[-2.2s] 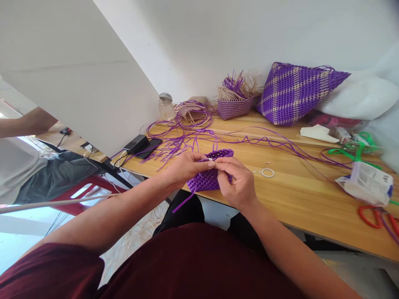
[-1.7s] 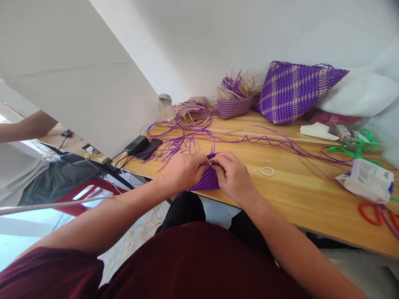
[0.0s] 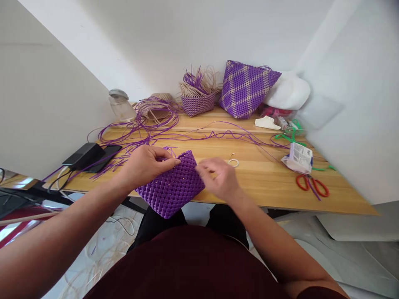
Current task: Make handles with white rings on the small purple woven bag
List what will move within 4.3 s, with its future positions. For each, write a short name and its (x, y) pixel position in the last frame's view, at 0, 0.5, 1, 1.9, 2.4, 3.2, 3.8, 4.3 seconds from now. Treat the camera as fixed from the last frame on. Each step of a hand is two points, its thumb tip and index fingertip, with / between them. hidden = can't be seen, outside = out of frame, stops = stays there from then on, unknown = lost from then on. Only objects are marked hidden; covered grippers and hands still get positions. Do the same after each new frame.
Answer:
small purple woven bag: (171, 186) (173, 186) (167, 186) (154, 212) (156, 227) (165, 264) (182, 251) (182, 253)
white coiled ring with tail: (234, 163) (228, 169) (221, 177) (162, 220) (138, 222) (142, 250) (161, 251) (162, 254)
left hand: (180, 160)/(174, 166) (169, 163)/(170, 163) (165, 159)/(163, 161) (161, 182)/(158, 186) (155, 201)/(152, 199) (156, 227)/(164, 226) (171, 233)/(170, 227) (168, 233)/(167, 229)
right hand: (200, 166)/(197, 167) (231, 156)/(232, 157) (211, 162)/(214, 164) (157, 197)/(160, 192) (165, 202)/(155, 201) (164, 224)/(166, 226) (168, 202)/(166, 203) (181, 221)/(170, 230)

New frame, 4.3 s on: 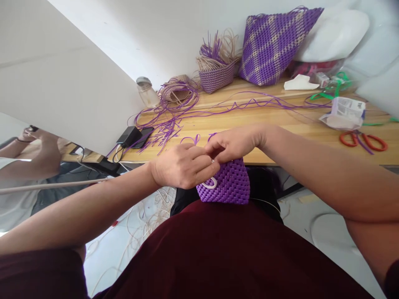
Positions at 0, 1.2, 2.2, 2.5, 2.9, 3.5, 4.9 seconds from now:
small purple woven bag: (226, 183) (223, 179) (219, 178) (213, 181) (207, 172) (213, 186) (206, 189)
white coiled ring with tail: (209, 183) hidden (227, 143) (225, 162) (210, 172) hidden (212, 170)
left hand: (213, 166)/(211, 167) (210, 168)/(208, 166) (206, 162)/(202, 165) (208, 170)/(201, 171) (208, 163)/(206, 168) (200, 164)/(205, 167) (207, 170)/(207, 176)
right hand: (221, 163)/(212, 169) (202, 161)/(196, 159) (229, 146)/(226, 149) (226, 165)/(231, 173) (215, 180)/(212, 186) (214, 159)/(205, 159) (208, 176)/(216, 183)

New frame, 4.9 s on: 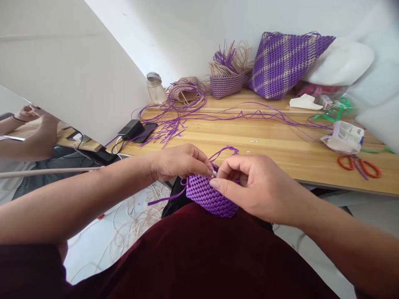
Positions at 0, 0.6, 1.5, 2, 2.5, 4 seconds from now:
small purple woven bag: (211, 194) (210, 189) (223, 195) (220, 192) (221, 190) (209, 178)
white coiled ring with tail: (219, 176) (191, 182) (206, 192) (227, 159) (239, 156) hidden
left hand: (214, 175)/(212, 180) (209, 175)/(207, 178) (208, 178)/(211, 186) (207, 174)/(219, 172) (205, 173)/(220, 173) (211, 174)/(208, 178)
right hand: (215, 182)/(222, 189) (218, 171)/(212, 171) (210, 180)/(208, 184) (229, 160)/(221, 161) (228, 164)/(229, 163) (203, 191)/(201, 194)

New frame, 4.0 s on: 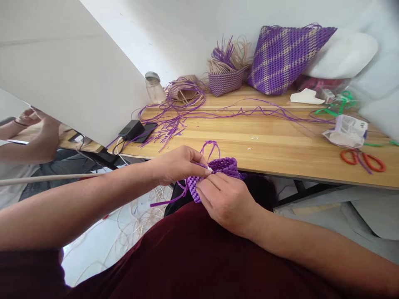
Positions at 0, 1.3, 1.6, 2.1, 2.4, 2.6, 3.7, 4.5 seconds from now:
small purple woven bag: (209, 176) (217, 188) (207, 184) (215, 188) (213, 191) (213, 189) (210, 177) (219, 193)
white coiled ring with tail: hidden (219, 164) (218, 180) (206, 181) (199, 183) (203, 178) (207, 190) (205, 183)
left hand: (212, 172)/(208, 176) (208, 171)/(203, 171) (214, 167)/(206, 173) (205, 173)/(207, 174) (209, 170)/(212, 172) (210, 171)/(216, 167) (211, 168)/(206, 168) (210, 171)/(219, 171)
right hand: (203, 189)/(202, 192) (231, 160)/(223, 163) (223, 181)/(214, 184) (220, 163)/(213, 161) (214, 175)/(207, 178) (217, 170)/(211, 173) (206, 189)/(202, 185) (216, 170)/(219, 175)

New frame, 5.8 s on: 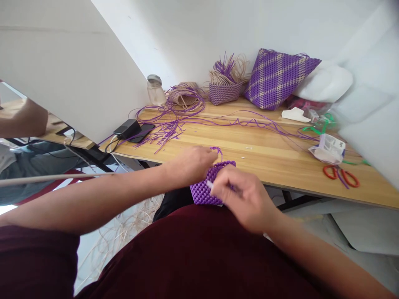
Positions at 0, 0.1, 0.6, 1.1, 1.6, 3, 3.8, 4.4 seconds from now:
small purple woven bag: (207, 186) (204, 183) (203, 174) (207, 175) (204, 168) (197, 139) (212, 142) (210, 141)
white coiled ring with tail: (211, 185) (215, 197) (260, 162) (255, 156) (259, 153) (218, 138) (232, 122) (247, 93)
left hand: (209, 164)/(209, 168) (209, 158)/(208, 163) (208, 149)/(208, 150) (215, 152)/(213, 153) (209, 142)/(211, 144) (205, 114)/(197, 119) (215, 108)/(210, 115) (220, 104)/(223, 117)
right hand: (214, 188)/(217, 198) (217, 190)/(216, 198) (252, 150)/(252, 151) (251, 143)/(252, 147) (260, 141)/(261, 145) (219, 123)/(213, 121) (240, 96)/(224, 121) (280, 49)/(240, 95)

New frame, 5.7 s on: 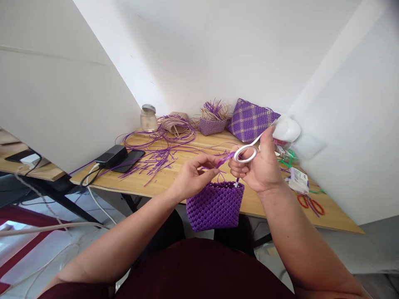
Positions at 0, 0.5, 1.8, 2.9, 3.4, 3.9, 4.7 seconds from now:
small purple woven bag: (215, 206) (215, 232) (225, 268) (217, 258) (211, 255) (218, 260) (225, 259)
white coiled ring with tail: (246, 154) (251, 171) (258, 192) (254, 187) (256, 187) (257, 189) (276, 198)
left hand: (222, 171)/(221, 165) (218, 183)/(220, 174) (227, 206)/(221, 198) (218, 212)/(219, 208) (220, 214)/(222, 211) (222, 214)/(217, 214) (225, 213)/(223, 217)
right hand: (272, 125)/(239, 160) (286, 131)/(242, 174) (291, 144)/(246, 196) (278, 141)/(250, 195) (284, 142)/(251, 191) (296, 143)/(250, 193) (315, 156)/(265, 202)

